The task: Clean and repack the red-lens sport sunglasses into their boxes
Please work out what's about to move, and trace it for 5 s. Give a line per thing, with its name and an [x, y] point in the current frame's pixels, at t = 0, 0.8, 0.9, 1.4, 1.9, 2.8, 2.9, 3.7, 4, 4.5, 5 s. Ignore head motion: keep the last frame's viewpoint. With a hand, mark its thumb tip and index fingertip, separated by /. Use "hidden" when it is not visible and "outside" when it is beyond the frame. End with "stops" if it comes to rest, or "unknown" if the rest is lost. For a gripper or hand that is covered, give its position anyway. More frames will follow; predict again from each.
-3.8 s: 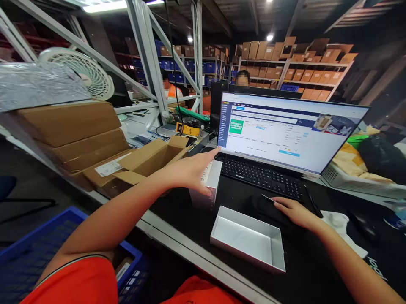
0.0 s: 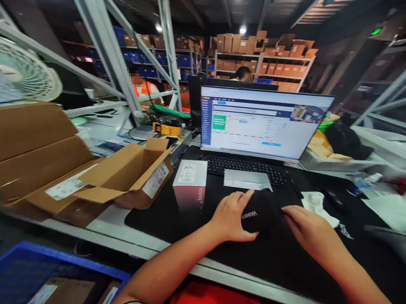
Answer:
black zippered glasses case: [266, 218] [268, 197] [253, 183] [250, 188] [249, 223] [255, 221] [257, 218] [264, 215] stops
gray drawstring pouch: hidden hidden hidden hidden [240, 215] [325, 162] [316, 165] [250, 188] [246, 190] [240, 197] [242, 200]
left hand: [256, 235]/[253, 189] [265, 186]/[261, 180] [249, 175]/[255, 178] [250, 195]/[246, 183] [253, 247]/[249, 221] [258, 232]/[262, 235] [260, 230]/[265, 237] [250, 197]/[244, 178] [242, 197]/[239, 178] [240, 203]/[250, 200] [244, 206]/[251, 203]

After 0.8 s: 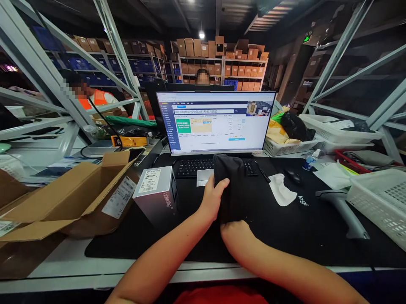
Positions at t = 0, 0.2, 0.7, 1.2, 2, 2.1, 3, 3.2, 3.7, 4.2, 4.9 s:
black zippered glasses case: [230, 187] [221, 178] [214, 183] [220, 215] [230, 212] [231, 209] [227, 205] stops
gray drawstring pouch: hidden hidden hidden [213, 210] [270, 148] [264, 152] [215, 184] [211, 186] [208, 194] [210, 196] [215, 187]
left hand: [227, 178]/[226, 174] [213, 172]/[220, 173] [215, 190]/[213, 180] [224, 236]/[221, 215] [232, 222]/[236, 224] [234, 219]/[240, 224] [217, 192]/[210, 176] [211, 194]/[205, 176] [208, 199]/[216, 194] [212, 201]/[218, 197] [220, 206]/[205, 175]

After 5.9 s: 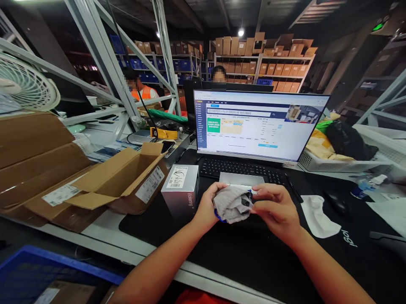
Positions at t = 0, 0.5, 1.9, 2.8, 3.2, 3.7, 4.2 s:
gray drawstring pouch: [232, 203] [234, 212] [243, 201] [239, 203] [229, 201] stops
sport sunglasses: [247, 200] hidden [322, 180] [289, 199] [293, 195] [293, 181] [300, 182]
left hand: [236, 203]/[229, 190] [239, 216]/[231, 192] [230, 193]/[228, 192] [252, 208]/[248, 179] [272, 201]/[248, 165] [282, 176]/[283, 180] [282, 190]/[269, 183]
right hand: [255, 206]/[252, 209] [252, 212]/[250, 210] [341, 171]/[336, 171] [315, 196]/[309, 198] [322, 198]/[315, 199] [327, 193]/[312, 194] [342, 207]/[331, 209]

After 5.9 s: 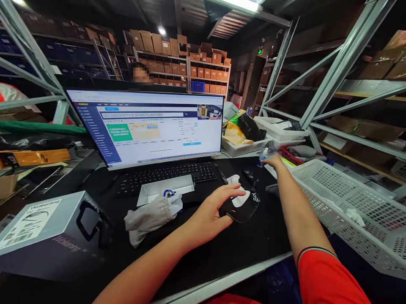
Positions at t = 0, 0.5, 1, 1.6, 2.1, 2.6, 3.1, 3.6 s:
sport sunglasses: [243, 205] [233, 193] [223, 182] [232, 183] [237, 189] [222, 179] [224, 184] [223, 189]
small spray bottle: hidden hidden hidden [254, 207] [252, 222] [255, 233] [249, 241] [245, 246]
left hand: [230, 216]/[247, 195] [223, 206]/[233, 184] [217, 193]/[223, 176] [216, 203]/[231, 182] [221, 208]/[237, 189] [225, 193]/[226, 176] [227, 198]/[231, 181] [230, 195]/[224, 185]

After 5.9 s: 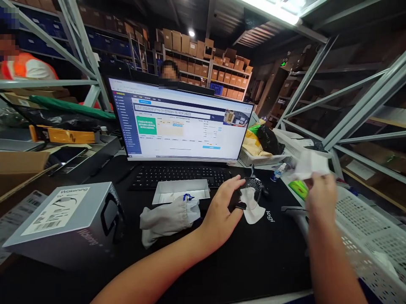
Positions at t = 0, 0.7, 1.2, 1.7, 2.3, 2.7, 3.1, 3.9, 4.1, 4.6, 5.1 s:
sport sunglasses: [251, 191] [255, 197] [254, 204] [250, 198] [249, 212] [246, 217] [247, 212] [245, 213] [243, 216] [248, 214] [239, 213]
white cleaning tissue: hidden [261, 199] [260, 202] [254, 202] [340, 220] [260, 219] [253, 225] [254, 221] [251, 226] [307, 214] [257, 209]
left hand: [239, 205]/[246, 182] [240, 215]/[258, 193] [240, 215]/[260, 193] [233, 213]/[254, 191] [236, 206]/[248, 196] [239, 212]/[248, 205] [241, 221]/[250, 216] [248, 224]/[249, 221] [245, 222]/[252, 219] [235, 207]/[242, 202] [241, 210]/[249, 200]

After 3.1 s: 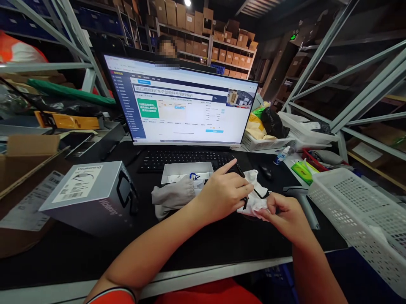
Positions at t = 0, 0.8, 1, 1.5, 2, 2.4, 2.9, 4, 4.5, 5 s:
sport sunglasses: [250, 187] [248, 188] [246, 190] [251, 187] [242, 187] [238, 189] [248, 187] [251, 186] [250, 189] [247, 187]
white cleaning tissue: [255, 198] [256, 194] [254, 199] [308, 189] [261, 183] [259, 183] [266, 190] [269, 196] [269, 191] [263, 192]
left hand: [245, 194]/[253, 191] [251, 196]/[251, 195] [248, 195]/[255, 192] [238, 182]/[246, 177] [244, 184]/[252, 175] [245, 185]/[250, 183] [245, 186]/[251, 178] [245, 191]/[254, 183] [242, 190]/[251, 182] [239, 188]/[251, 180]
right hand: [255, 208]/[272, 215] [247, 200]/[264, 212] [249, 207]/[268, 213] [318, 188]/[329, 198] [250, 208]/[245, 191] [251, 209]/[242, 192] [281, 194]/[274, 182] [255, 194]/[262, 186] [260, 188]/[266, 177] [255, 189]/[266, 179]

